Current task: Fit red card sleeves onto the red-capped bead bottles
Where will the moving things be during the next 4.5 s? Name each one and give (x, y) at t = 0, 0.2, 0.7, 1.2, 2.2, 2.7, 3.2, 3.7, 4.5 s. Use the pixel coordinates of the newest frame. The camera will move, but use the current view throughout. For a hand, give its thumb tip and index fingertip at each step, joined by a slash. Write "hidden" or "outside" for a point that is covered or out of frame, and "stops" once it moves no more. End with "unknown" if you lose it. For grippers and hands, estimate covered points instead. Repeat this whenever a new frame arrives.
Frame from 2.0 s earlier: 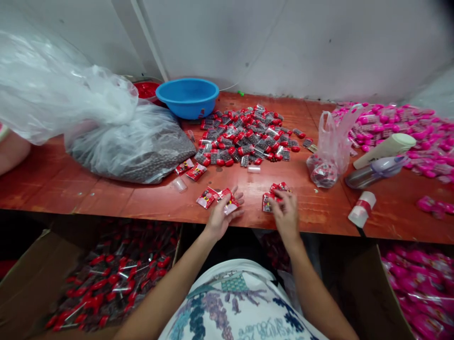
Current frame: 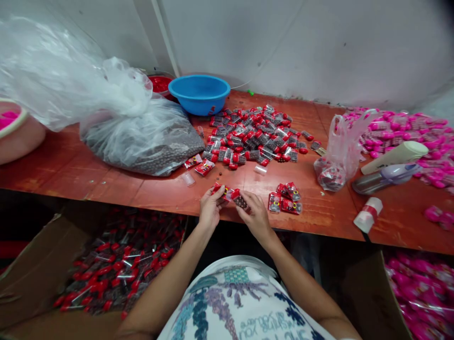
red card sleeve: (220, 192) (218, 191) (224, 188) (230, 190) (239, 195) (245, 197) (255, 202) (274, 205) hidden
red-capped bead bottle: (238, 198) (236, 201) (238, 200) (244, 202) (256, 206) (259, 205) (262, 207) (275, 207) hidden
left hand: (225, 187)/(221, 188) (225, 187)/(220, 186) (235, 193)/(227, 186) (240, 200)/(232, 179) (252, 200)/(244, 191) (253, 203)/(248, 192) (263, 207)/(260, 201) (283, 215)/(273, 192) (300, 241)/(303, 234)
right hand: (240, 207)/(238, 191) (238, 209)/(236, 192) (240, 209)/(238, 193) (240, 210)/(243, 194) (250, 211)/(253, 203) (255, 214)/(257, 200) (262, 215)/(262, 203) (285, 201)/(289, 184) (325, 233)/(321, 227)

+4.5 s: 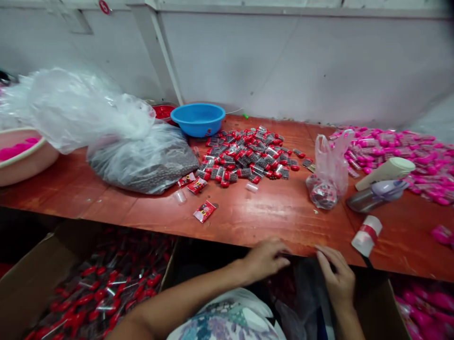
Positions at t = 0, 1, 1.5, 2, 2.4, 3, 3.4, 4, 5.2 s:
clear bead bottle: hidden hidden hidden (199, 155) (228, 184) (238, 197) (243, 196) (239, 192) (239, 193)
left hand: (288, 265)/(292, 256) (199, 151)/(195, 145) (201, 149)/(196, 145) (202, 150)/(199, 145) (227, 188)/(228, 177) (243, 204)/(247, 190) (246, 200)/(247, 184) (238, 196)/(239, 182) (239, 197)/(239, 186)
right hand: (318, 256)/(313, 249) (199, 190)/(197, 185) (249, 174)/(246, 171) (270, 175)/(267, 174) (268, 180)/(265, 179) (246, 191)/(239, 191) (249, 193)/(241, 183) (258, 184)/(255, 185) (245, 188)/(243, 189)

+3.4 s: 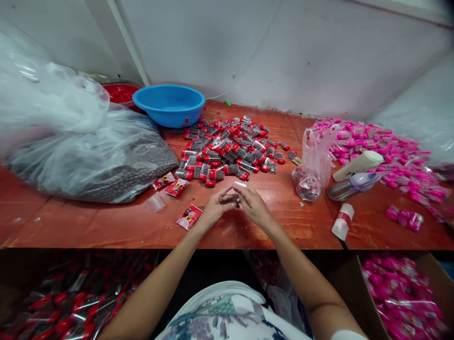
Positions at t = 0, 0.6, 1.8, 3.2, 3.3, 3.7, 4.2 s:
clear bead bottle: (233, 199) (229, 195) (229, 196) (227, 198) (229, 198) (227, 201) (223, 204)
left hand: (238, 205)/(237, 184) (229, 201)/(228, 184) (230, 201)/(228, 187) (229, 202)/(227, 189) (230, 203)/(228, 189) (227, 208)/(227, 192) (222, 209)/(225, 194)
right hand: (240, 196)/(231, 186) (247, 182)/(243, 183) (236, 190)/(232, 191) (254, 178)/(251, 176) (247, 183)/(244, 181) (237, 202)/(229, 196) (230, 205)/(228, 203)

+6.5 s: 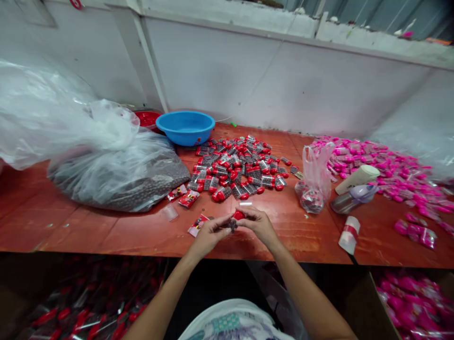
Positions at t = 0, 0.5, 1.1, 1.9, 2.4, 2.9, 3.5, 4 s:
clear bead bottle: (233, 224) (234, 230) (233, 232) (232, 232) (232, 238) (231, 236) (247, 231) (248, 231)
red bottle cap: (238, 215) (239, 223) (239, 225) (234, 224) (232, 227) (231, 224) (248, 223) (249, 223)
left hand: (232, 231)/(235, 215) (233, 237)/(238, 220) (232, 238)/(235, 222) (233, 237)/(232, 220) (229, 220)/(235, 223) unknown
right hand: (237, 222)/(236, 209) (242, 225)/(236, 217) (242, 229)/(238, 221) (233, 243)/(234, 220) (228, 245)/(232, 219) (233, 242)/(233, 219) (245, 240)/(249, 215) (208, 233)/(204, 224)

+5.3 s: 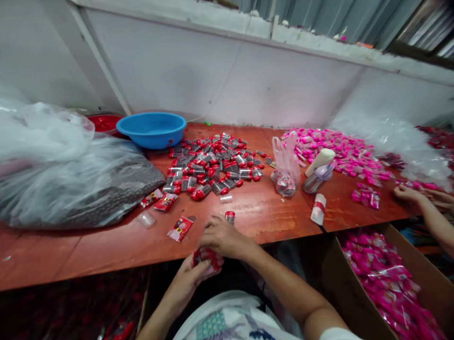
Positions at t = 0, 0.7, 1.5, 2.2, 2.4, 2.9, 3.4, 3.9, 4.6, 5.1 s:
clear bead bottle: (230, 219) (230, 219) (216, 238) (213, 238) (216, 241) (217, 242) (214, 240) (216, 242) (237, 228) (248, 221)
red bottle cap: (230, 214) (230, 214) (211, 232) (209, 234) (208, 237) (206, 239) (205, 238) (206, 239) (229, 225) (242, 217)
empty clear bottle: (226, 199) (226, 199) (226, 199) (226, 199) (226, 199) (226, 199) (226, 199) (226, 199) (224, 202) (164, 227)
red card sleeve: (207, 261) (192, 250) (190, 244) (193, 238) (193, 236) (193, 239) (199, 237) (199, 238) (229, 226) (246, 219)
small stack of red card sleeves: (204, 259) (187, 248) (183, 242) (184, 243) (182, 241) (182, 240) (190, 239) (189, 240) (184, 252) (144, 263)
left hand: (213, 261)/(216, 252) (201, 245)/(200, 244) (193, 238)/(192, 236) (202, 239)/(199, 234) (202, 239)/(197, 234) (205, 239)/(197, 235) (210, 243)/(201, 226) (209, 241)/(204, 235) (190, 247)/(189, 240) (149, 258)/(147, 248)
right hand: (204, 248)/(201, 249) (207, 246)/(209, 248) (213, 243)/(213, 226) (212, 244)/(211, 226) (211, 250)/(209, 232) (214, 247)/(210, 236) (213, 247)/(212, 232) (212, 253)/(210, 235) (227, 207)/(224, 202) (169, 229)/(164, 225)

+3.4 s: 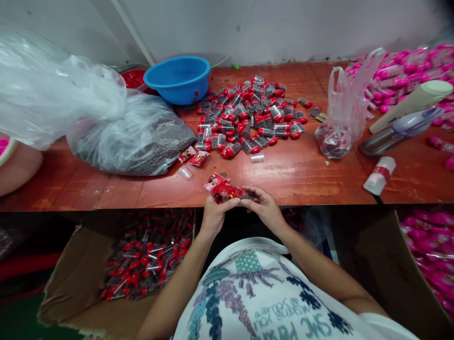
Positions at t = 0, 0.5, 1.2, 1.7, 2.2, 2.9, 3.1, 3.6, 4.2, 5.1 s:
clear bead bottle: (243, 195) (245, 197) (266, 187) (278, 181) stops
red bottle cap: (234, 193) (235, 194) (258, 183) (272, 176) stops
empty clear bottle: (257, 158) (257, 158) (253, 160) (197, 179) (179, 185) stops
red card sleeve: (228, 192) (228, 192) (258, 184) (276, 179) stops
small stack of red card sleeves: (219, 193) (219, 193) (216, 203) (185, 206) (182, 204) (208, 190) (213, 190) (216, 187) (213, 185) (222, 183)
red-capped bead bottle: hidden hidden (227, 152) (227, 152) (222, 151) (233, 185) (237, 182) (244, 176) (236, 188) (244, 188)
left hand: (239, 198)/(229, 181) (238, 196)/(233, 191) (220, 199)/(219, 193) (188, 202)/(185, 195) (188, 200)/(183, 199) (218, 187)/(216, 187) (223, 188)/(221, 189) (225, 184)/(221, 182) (223, 183)/(220, 180) (236, 192)/(231, 183)
right hand: (242, 202)/(240, 189) (240, 207)/(239, 190) (256, 166)/(252, 160) (201, 182)/(197, 178) (217, 158)/(213, 153) (227, 192)/(228, 184) (227, 191)/(231, 183) (240, 182)/(240, 176) (236, 192)/(236, 183) (243, 191)/(246, 186)

